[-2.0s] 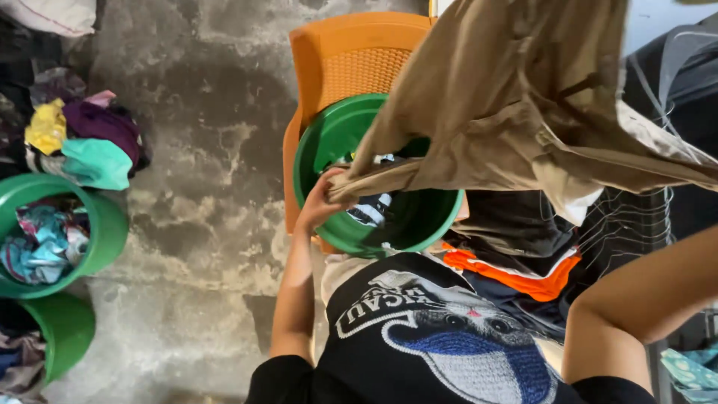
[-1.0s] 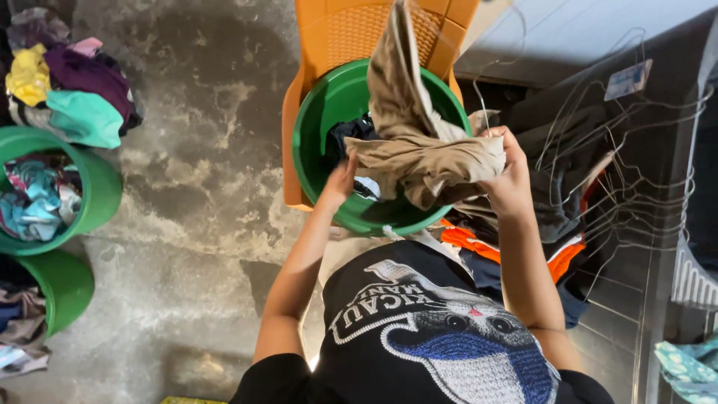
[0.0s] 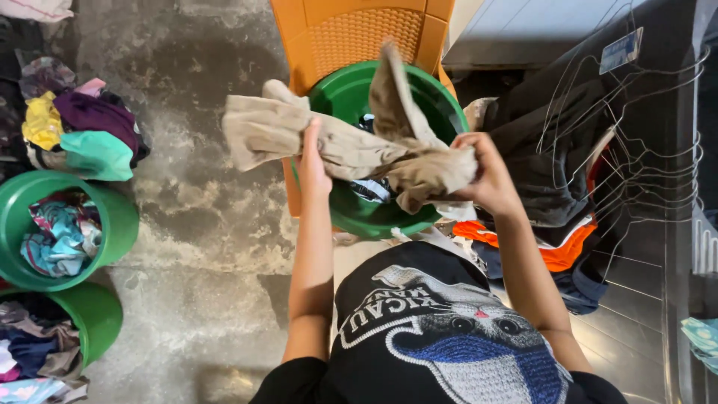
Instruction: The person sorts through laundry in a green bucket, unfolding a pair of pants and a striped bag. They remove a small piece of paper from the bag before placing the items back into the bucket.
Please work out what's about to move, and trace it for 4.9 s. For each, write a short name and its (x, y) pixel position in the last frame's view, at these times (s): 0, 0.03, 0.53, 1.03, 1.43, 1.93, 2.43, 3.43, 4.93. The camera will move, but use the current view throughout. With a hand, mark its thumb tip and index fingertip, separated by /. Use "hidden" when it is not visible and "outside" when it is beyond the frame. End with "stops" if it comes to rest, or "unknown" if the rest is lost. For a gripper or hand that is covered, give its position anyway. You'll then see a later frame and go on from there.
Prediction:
khaki pants: (387, 151) (381, 151) (360, 157) (377, 106) (410, 161) (425, 139) (504, 72) (521, 64) (518, 108)
wire hanger: (440, 110) (440, 112) (425, 103) (426, 122) (430, 101) (477, 79) (711, 85) (623, 44) (585, 120)
left hand: (314, 125)/(311, 117) (308, 125)/(302, 117) (322, 150)/(312, 138) (414, 119)/(388, 102) (428, 141)/(435, 123) (417, 139)/(405, 111) (450, 115)/(463, 116) (538, 70)/(542, 52) (344, 167)/(348, 164)
right hand: (444, 187)/(460, 146) (441, 190)/(454, 147) (451, 138)/(446, 153) (414, 159)/(417, 164) (473, 133)/(471, 144) (514, 145)/(506, 154) (712, 162)/(680, 167) (617, 77)/(595, 86) (434, 144)/(435, 133)

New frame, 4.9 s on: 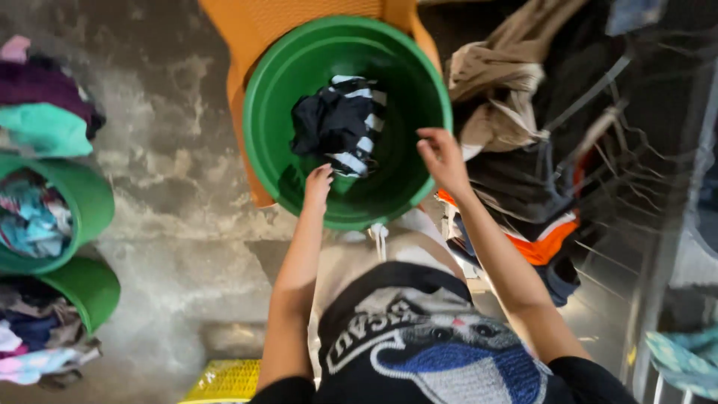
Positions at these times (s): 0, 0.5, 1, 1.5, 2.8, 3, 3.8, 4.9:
black and white striped plastic bag: (359, 126) (359, 126) (352, 136) (383, 136) (381, 170) (371, 150) (376, 139) (369, 119)
small black garment: (322, 123) (321, 141) (311, 134) (320, 144) (336, 141) (336, 141) hidden hidden
left hand: (329, 165)/(332, 161) (325, 163)/(300, 168) (324, 179)/(303, 165) (332, 166)/(312, 156) (314, 176)/(314, 164) (308, 131)/(312, 119) (317, 142)/(318, 123) (224, 102)/(231, 88)
right hand: (422, 146)/(423, 133) (334, 166)/(322, 148) (360, 122)/(348, 88) (389, 144)/(387, 133) (426, 180)/(441, 132) (388, 160)/(382, 131) (421, 119)/(417, 110) (458, 101)/(456, 95)

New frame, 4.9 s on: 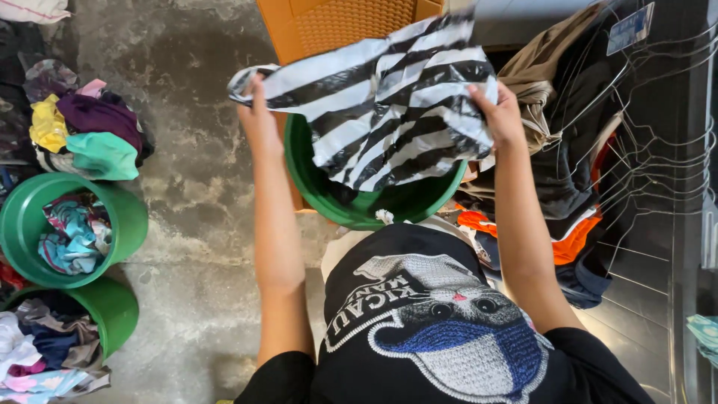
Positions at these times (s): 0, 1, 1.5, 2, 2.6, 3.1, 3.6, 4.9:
black and white striped plastic bag: (387, 107) (404, 145) (396, 154) (406, 151) (390, 147) (386, 147) (407, 137) (403, 142)
left hand: (257, 81)/(263, 71) (398, 148)/(369, 101) (343, 135)/(352, 137) (354, 161)/(356, 155) (323, 129)/(339, 124) (304, 131)/(323, 126) (362, 170)/(365, 165) (348, 163)/(338, 152)
right hand: (472, 90)/(471, 86) (431, 123)/(423, 116) (432, 127)/(428, 111) (459, 102)/(456, 90) (435, 142)/(440, 135) (438, 139)/(431, 133) (472, 91)/(427, 92) (452, 128)/(439, 130)

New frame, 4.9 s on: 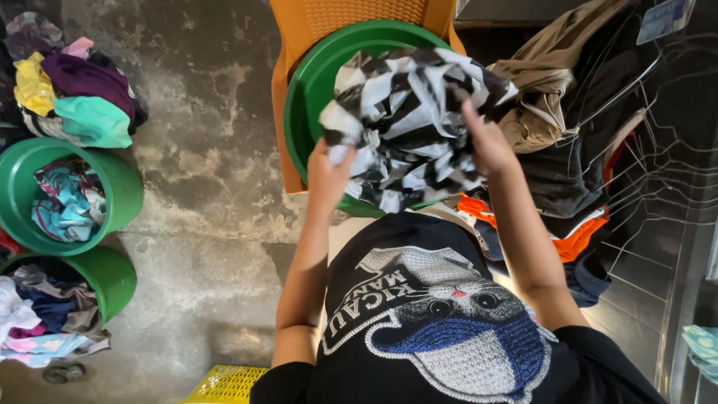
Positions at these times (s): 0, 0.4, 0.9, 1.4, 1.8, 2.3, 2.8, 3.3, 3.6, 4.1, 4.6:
black and white striped plastic bag: (413, 123) (434, 103) (419, 101) (401, 78) (405, 86) (421, 77) (385, 68) (421, 78) (408, 79) (404, 90) (347, 77)
left hand: (354, 143)/(344, 130) (418, 203)/(413, 152) (312, 78)/(319, 79) (295, 101)/(300, 95) (280, 125)/(285, 123) (395, 60)/(388, 48) outside (335, 53)/(330, 50) (313, 32)/(304, 24) (365, 88)/(365, 71) (334, 98)/(341, 86)
right hand: (465, 111)/(450, 113) (451, 117)/(443, 107) (478, 92)/(452, 93) (479, 122)/(462, 111) (475, 91)/(477, 77) (435, 101)/(432, 75) (467, 106)/(476, 91) (521, 50)/(521, 40) (516, 47)/(513, 40) (383, 185)/(359, 170) (437, 105)/(418, 115)

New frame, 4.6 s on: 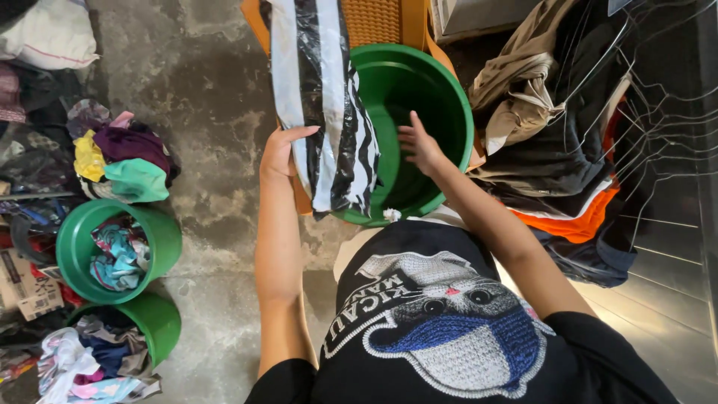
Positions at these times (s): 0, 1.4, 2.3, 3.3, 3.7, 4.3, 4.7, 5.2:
black and white striped plastic bag: (320, 107) (357, 121) (464, 97) (394, 85) (374, 99) (376, 102) (372, 118) (362, 121)
small white paper note: hidden hidden hidden (423, 95) (399, 103) (394, 91) (399, 104) (401, 107)
left hand: (311, 128)/(317, 115) (407, 173)/(408, 138) (332, 141)/(321, 125) (337, 127)/(326, 101) (322, 148)/(304, 121) (317, 152)/(296, 127) (319, 153)/(302, 127) (323, 146)/(260, 117)
right hand: (414, 114)/(401, 126) (395, 113)/(409, 70) (521, 35)/(518, 14) (509, 99)/(493, 60) (502, 83)/(508, 45) (506, 85)/(507, 70) (414, 104)/(424, 81) (423, 107)/(430, 95)

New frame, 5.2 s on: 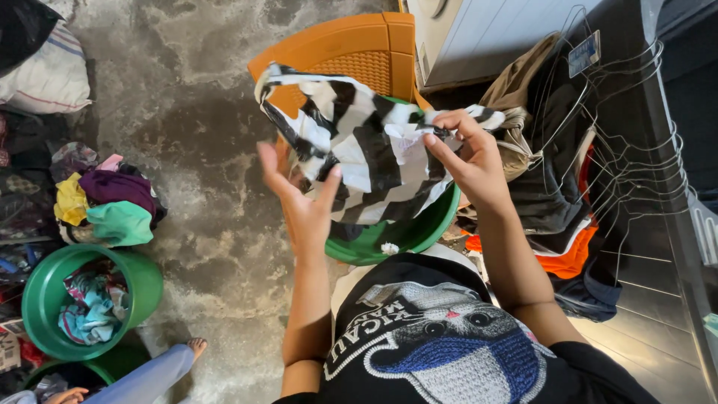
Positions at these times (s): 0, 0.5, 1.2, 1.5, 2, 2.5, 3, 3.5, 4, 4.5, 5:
black and white striped plastic bag: (370, 151) (402, 184) (374, 177) (393, 176) (387, 164) (343, 158) (358, 164) (377, 156) (363, 154) (362, 163) (367, 170)
small white paper note: (406, 140) (394, 159) (389, 157) (387, 159) (398, 151) (400, 154) (400, 153) (402, 152) (402, 159) (398, 159) (392, 156)
left hand: (333, 172)/(276, 144) (384, 143)/(383, 144) (379, 139)/(381, 143) (385, 147)/(387, 150) (387, 146)/(389, 144) (392, 149)/(388, 143) (391, 149)/(388, 142) (393, 152)/(392, 145) (392, 153)/(391, 146) (388, 153)/(387, 146) (394, 163)/(389, 150)
right hand: (426, 141)/(433, 131) (416, 146)/(416, 134) (407, 162)/(408, 136) (410, 152)/(420, 131) (412, 160)/(408, 157) (414, 159)/(413, 159) (409, 162)/(409, 156) (406, 162)/(410, 161) (404, 162)/(401, 160) (412, 169)/(405, 169) (409, 169)/(405, 165)

